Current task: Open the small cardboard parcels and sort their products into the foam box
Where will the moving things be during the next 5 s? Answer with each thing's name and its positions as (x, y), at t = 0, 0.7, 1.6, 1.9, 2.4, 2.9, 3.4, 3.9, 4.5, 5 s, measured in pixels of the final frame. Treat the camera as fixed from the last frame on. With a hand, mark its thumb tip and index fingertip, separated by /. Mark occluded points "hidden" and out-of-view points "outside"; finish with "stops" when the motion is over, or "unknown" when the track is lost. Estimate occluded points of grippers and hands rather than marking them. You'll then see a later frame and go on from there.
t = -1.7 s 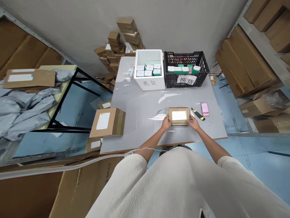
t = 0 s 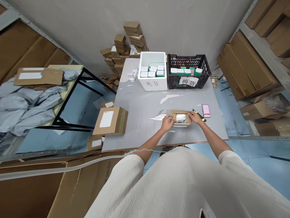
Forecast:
green and white product box: hidden (179, 120) (179, 120) (176, 120) (176, 120) (174, 121) (174, 122) (176, 122) (179, 119) (178, 116)
left hand: (173, 120)/(173, 122) (174, 128)/(177, 120) (173, 127)/(175, 114) (174, 127)/(175, 114) (176, 127)/(176, 112) (175, 128)/(174, 113) (175, 129)/(175, 113) (176, 130)/(175, 113) (176, 129)/(175, 112) (175, 128)/(174, 116)
right hand: (189, 114)/(187, 112) (186, 120)/(186, 111) (194, 120)/(195, 112) (180, 120)/(176, 119) (177, 121)/(177, 119) (174, 124)/(172, 117) (175, 125)/(173, 117) (177, 126)/(174, 119) (183, 123)/(181, 114) (179, 121)/(179, 112)

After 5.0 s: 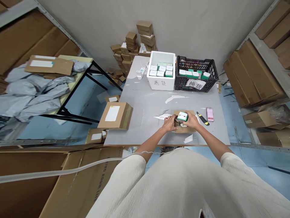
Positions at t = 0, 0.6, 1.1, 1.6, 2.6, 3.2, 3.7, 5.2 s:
small cardboard parcel: (184, 124) (180, 120) (173, 119) (174, 119) (172, 120) (158, 106) (153, 103) (151, 102)
green and white product box: (182, 117) (190, 106) (196, 107) (191, 113) (191, 115) (191, 115) (191, 115) (187, 114)
left hand: (177, 129)/(178, 116) (172, 127)/(170, 124) (166, 126)/(164, 124) (167, 125)/(167, 118) (168, 121)/(168, 119) (154, 109)/(152, 106) unknown
right hand: (183, 122)/(183, 113) (193, 105)/(198, 99) (198, 106)/(204, 102) (190, 116)/(195, 109) (181, 121)/(181, 119) (169, 109)/(168, 106) (164, 107)/(164, 105) (187, 115)/(187, 113)

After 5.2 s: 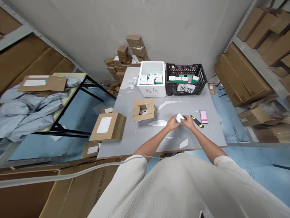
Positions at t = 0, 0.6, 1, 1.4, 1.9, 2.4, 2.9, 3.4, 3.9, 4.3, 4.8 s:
green and white product box: (180, 119) (173, 123) stops
left hand: (181, 123)/(179, 118) (172, 126)/(172, 119) (173, 127)/(173, 121) (171, 124)/(171, 121) (169, 124)/(170, 122) (171, 125)/(171, 121) (170, 126)/(170, 122) (171, 126)/(173, 120) (171, 126)/(172, 119) (169, 126)/(172, 122) (170, 125)/(172, 122)
right hand: (181, 119)/(181, 117) (174, 124)/(173, 117) (176, 121)/(176, 118) (178, 122)/(178, 119) (177, 123)/(178, 118) (176, 126)/(178, 117) (177, 126)/(175, 123) (176, 125)/(174, 118) (177, 123)/(176, 120) stops

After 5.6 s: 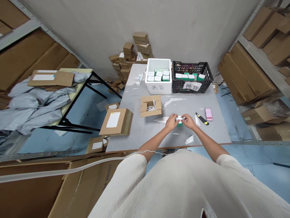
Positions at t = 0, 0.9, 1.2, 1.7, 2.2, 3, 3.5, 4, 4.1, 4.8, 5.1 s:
green and white product box: (179, 121) (179, 121) (179, 121) (179, 121) (170, 125) (175, 122) stops
left hand: (178, 120)/(178, 118) (178, 120)/(176, 117) (177, 119)/(177, 117) (178, 125)/(181, 116) (160, 132)/(163, 123) (175, 126)/(176, 116) (179, 126)/(177, 114) (178, 126)/(176, 116) (177, 126)/(175, 117) stops
right hand: (182, 120)/(181, 118) (183, 120)/(182, 118) (184, 120)/(183, 117) (181, 119)/(182, 118) (178, 125)/(177, 122) (178, 125)/(180, 121) (180, 125)/(179, 116) (180, 125)/(179, 118) (180, 125)/(179, 118) (180, 125)/(179, 122) (178, 123)/(177, 117)

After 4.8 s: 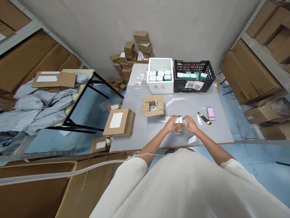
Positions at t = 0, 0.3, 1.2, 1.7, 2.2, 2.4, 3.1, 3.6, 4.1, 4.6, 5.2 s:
pale green bottle: hidden hidden (179, 120) (179, 119) (178, 119) (178, 118) (180, 110) (179, 107) stops
left hand: (178, 126)/(179, 116) (178, 125)/(178, 117) (178, 124)/(178, 118) (179, 124)/(178, 114) (179, 125)/(179, 115) (179, 125)/(178, 114) (182, 120)/(177, 109) (180, 112)/(176, 105) stops
right hand: (182, 124)/(182, 122) (180, 123)/(179, 116) (185, 119)/(183, 118) (179, 120)/(180, 119) (180, 121)/(180, 116) (180, 120)/(180, 115) (183, 104)/(186, 96) (180, 107)/(178, 105) (181, 108)/(181, 109) stops

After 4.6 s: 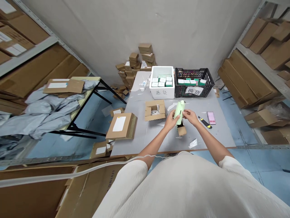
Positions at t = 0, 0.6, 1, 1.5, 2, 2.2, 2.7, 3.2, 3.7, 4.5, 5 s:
pale green bottle: (179, 112) (179, 112) (179, 112) (176, 113) (179, 116) (179, 117) (180, 118) (180, 116) (182, 115) (183, 119) (180, 122)
left hand: (180, 115)/(177, 109) (179, 115)/(177, 110) (181, 117)/(177, 110) (180, 116)/(176, 111) (177, 115)/(179, 114) (181, 118)/(180, 116) (178, 118)/(181, 116) (175, 117)/(176, 113) (181, 127)/(177, 117) (180, 126)/(178, 120) (178, 127)/(178, 120)
right hand: (181, 112)/(184, 113) (181, 112)/(183, 112) (182, 112)/(184, 113) (181, 111)/(181, 111) (187, 106)/(185, 104) (185, 107)/(183, 106) (184, 108)/(183, 107) (184, 109)/(187, 106) (187, 108)/(189, 104) (185, 116)/(185, 108) (180, 124)/(180, 118)

